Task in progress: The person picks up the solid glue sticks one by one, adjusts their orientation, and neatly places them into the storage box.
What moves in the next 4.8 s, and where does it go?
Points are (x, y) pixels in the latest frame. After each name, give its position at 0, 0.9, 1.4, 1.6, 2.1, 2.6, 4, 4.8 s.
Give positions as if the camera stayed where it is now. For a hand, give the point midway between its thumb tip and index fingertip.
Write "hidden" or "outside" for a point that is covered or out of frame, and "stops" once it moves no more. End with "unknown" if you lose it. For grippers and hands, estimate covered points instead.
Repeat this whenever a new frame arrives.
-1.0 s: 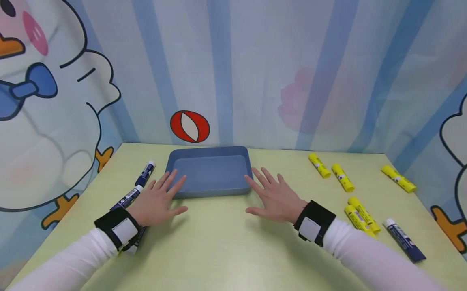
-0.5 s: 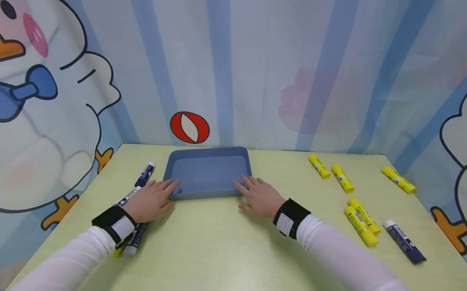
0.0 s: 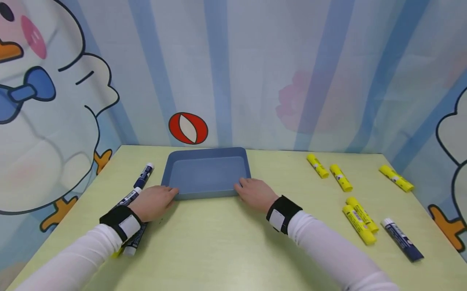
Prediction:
blue storage tray: (207, 173) (218, 175) (234, 180) (242, 182) (258, 187) (268, 197) (270, 204) (270, 204)
left hand: (179, 194) (188, 196) (202, 199) (209, 201) (222, 209) (227, 219) (221, 187) (221, 195)
right hand: (240, 189) (252, 189) (270, 196) (277, 200) (294, 209) (304, 221) (306, 233) (306, 233)

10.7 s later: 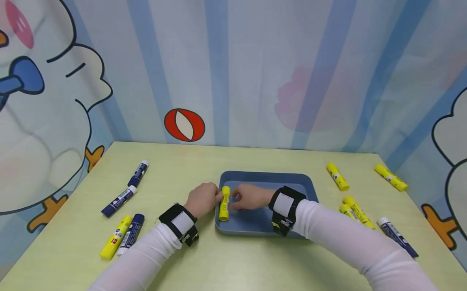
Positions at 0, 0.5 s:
right hand: (231, 198) (259, 174)

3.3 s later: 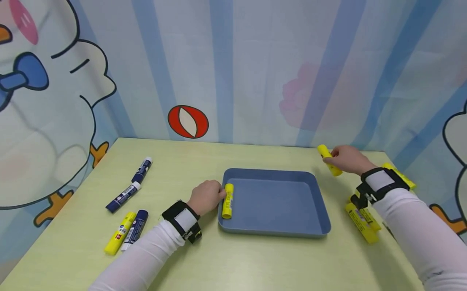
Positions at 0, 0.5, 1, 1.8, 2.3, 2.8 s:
yellow glue stick: hidden (299, 166) (272, 186) (249, 197) (244, 200) (237, 202)

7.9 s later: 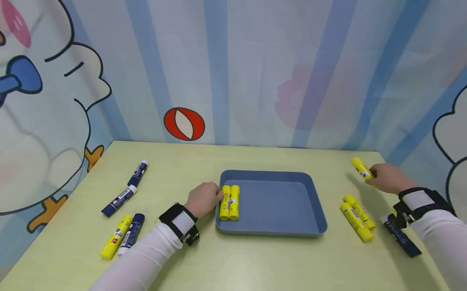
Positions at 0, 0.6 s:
yellow glue stick: (364, 171) (316, 169)
right hand: (357, 176) (311, 172)

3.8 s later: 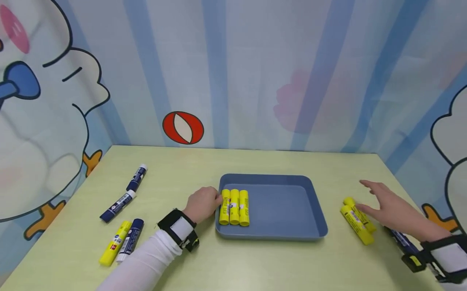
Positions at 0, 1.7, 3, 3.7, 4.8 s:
navy glue stick with white end: (402, 241) (401, 228) (283, 194) (271, 205) (268, 198)
left hand: (218, 198) (218, 198) (252, 185) (258, 198) (225, 180)
right hand: (345, 191) (379, 215) (282, 186) (268, 196) (263, 192)

